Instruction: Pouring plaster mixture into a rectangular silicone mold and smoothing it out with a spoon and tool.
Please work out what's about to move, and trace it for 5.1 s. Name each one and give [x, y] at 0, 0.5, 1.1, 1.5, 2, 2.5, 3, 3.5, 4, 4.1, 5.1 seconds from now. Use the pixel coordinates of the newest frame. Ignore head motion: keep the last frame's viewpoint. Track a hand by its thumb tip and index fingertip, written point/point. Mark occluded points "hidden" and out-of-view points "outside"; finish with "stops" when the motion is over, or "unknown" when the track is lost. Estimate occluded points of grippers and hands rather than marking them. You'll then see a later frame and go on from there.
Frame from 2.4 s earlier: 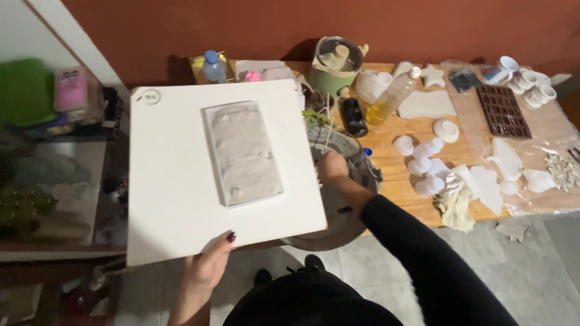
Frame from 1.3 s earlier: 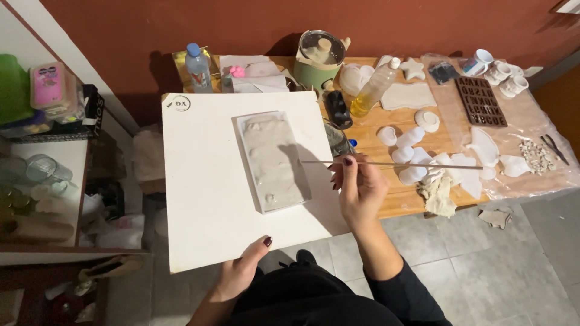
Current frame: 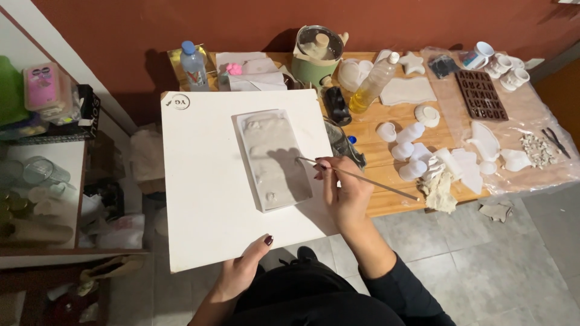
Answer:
white square board: [249, 177] [251, 176] [255, 176] [253, 176] [254, 176] [260, 166] [260, 162] [258, 157] [272, 165] stops
rectangular silicone mold with plaster: [274, 160] [275, 159] [279, 160] [277, 159] [278, 160] [282, 157] [283, 152] [282, 145] [296, 155] stops
thin wooden stick: [359, 177] [362, 179] [370, 176] [363, 173] [382, 175] [369, 142] [384, 196] [386, 191] [346, 159] [346, 160] [353, 167]
left hand: [266, 244]/[270, 235] [266, 242]/[269, 235] [267, 242]/[271, 234] [272, 248]/[274, 243] [273, 249]/[274, 242] [260, 241]/[265, 232] [249, 233]/[255, 215] [250, 228]/[252, 209] [264, 243]/[268, 239] [265, 242]/[271, 236] [266, 243]/[272, 235]
right hand: [326, 161]/[323, 160] [326, 162]/[322, 163] [331, 158]/[326, 159] [330, 159]/[327, 159] [337, 162]/[329, 161] [347, 152]/[343, 151] [379, 198]/[350, 180] [380, 194]/[367, 185] [338, 157]/[331, 146] [335, 163]/[324, 152] [343, 159]/[332, 148]

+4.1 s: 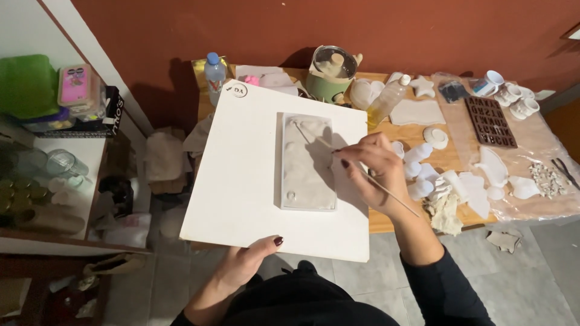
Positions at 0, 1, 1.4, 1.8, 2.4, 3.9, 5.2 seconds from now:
thin wooden stick: [357, 167] [363, 173] [367, 186] [360, 190] [366, 205] [379, 237] [377, 211]
right hand: [346, 169]/[337, 157] [354, 165]/[344, 154] [356, 179]/[346, 169] [351, 188]/[343, 175] [354, 200]/[346, 187] [364, 231]/[354, 221] [361, 209]/[353, 197]

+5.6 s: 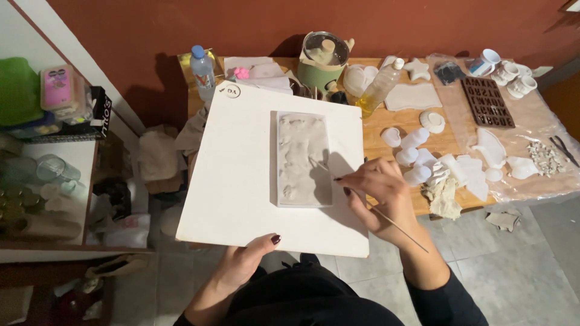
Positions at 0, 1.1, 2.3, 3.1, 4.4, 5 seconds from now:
white square board: [281, 167] [279, 168] [283, 167] [270, 158] [481, 192] [396, 213]
rectangular silicone mold with plaster: [304, 158] [301, 159] [304, 158] [291, 148] [499, 180] [407, 206]
thin wooden stick: [367, 204] [364, 199] [367, 179] [389, 206] [317, 210] [317, 210]
left hand: [270, 240]/[277, 226] [268, 239]/[274, 226] [271, 240]/[277, 224] [262, 226]/[266, 215] [476, 251]/[479, 239] [399, 265]/[407, 265]
right hand: [355, 195]/[346, 180] [352, 194]/[341, 181] [358, 177]/[351, 160] [378, 208]/[372, 198] outside/[562, 241] [473, 259]/[458, 239]

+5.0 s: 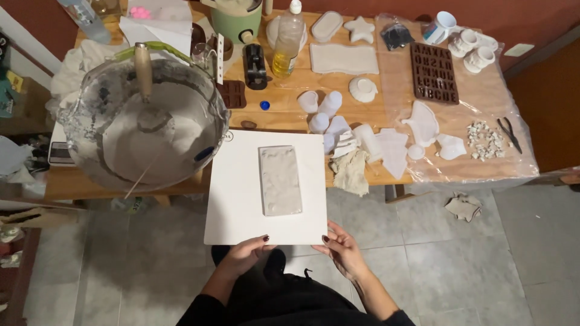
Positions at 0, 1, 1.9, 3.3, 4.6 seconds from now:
white square board: [267, 187] [270, 178] [263, 163] stops
rectangular silicone mold with plaster: [281, 180] [276, 166] [272, 156] stops
left hand: [264, 239]/[275, 240] [276, 223]/[283, 225] [264, 213]/[268, 211] [194, 209]/[219, 205] [193, 208]/[225, 205]
right hand: [327, 240]/[322, 219] [320, 144]/[312, 117] [306, 183]/[299, 177] [336, 194]/[311, 197] [335, 191]/[308, 197]

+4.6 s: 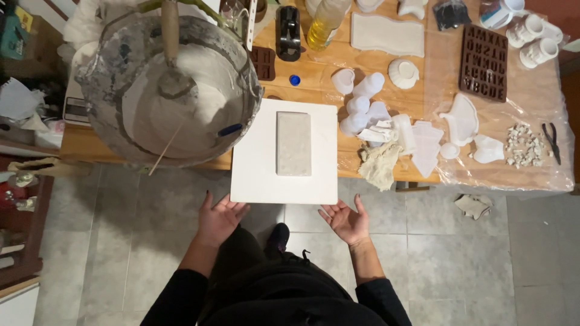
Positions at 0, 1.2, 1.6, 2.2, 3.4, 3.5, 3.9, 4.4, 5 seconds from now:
left hand: [208, 190]/[241, 189] [258, 192]/[251, 178] [271, 179]/[268, 166] [271, 185]/[265, 167] [271, 183]/[265, 169] [271, 182]/[267, 169] [210, 196]/[202, 191] [210, 191]/[232, 187] [266, 146]/[274, 139]
right hand: [361, 193]/[330, 194] [323, 191]/[323, 184] [302, 184]/[307, 180] [301, 184]/[306, 182] [320, 188]/[316, 178] [320, 188]/[316, 178] [355, 201]/[348, 198] [359, 194]/[332, 197] [326, 152]/[320, 143]

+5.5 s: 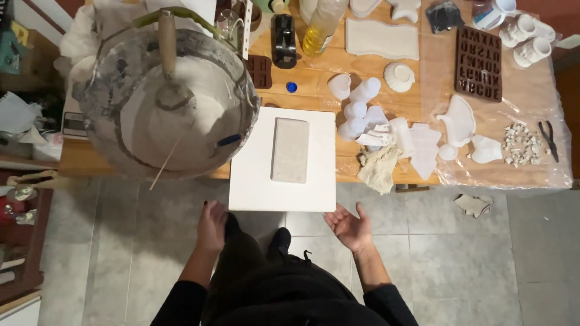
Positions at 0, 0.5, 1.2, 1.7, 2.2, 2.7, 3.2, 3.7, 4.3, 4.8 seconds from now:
rectangular silicone mold with plaster: [290, 150] [289, 146] [286, 146] [284, 147] [283, 147] [284, 144] [287, 135] hidden hidden hidden
left hand: [205, 204]/[217, 200] [209, 196]/[237, 192] [213, 196]/[237, 194] [213, 196]/[235, 193] [212, 196]/[232, 195] [201, 194]/[238, 189] [197, 221]/[201, 217] [71, 300]/[90, 284] outside outside
right hand: [356, 202]/[336, 202] [361, 194]/[329, 197] [351, 194]/[323, 198] [345, 195]/[324, 200] [346, 191]/[321, 195] [349, 190]/[319, 191] [314, 213]/[308, 221] [130, 242]/[128, 248] outside outside

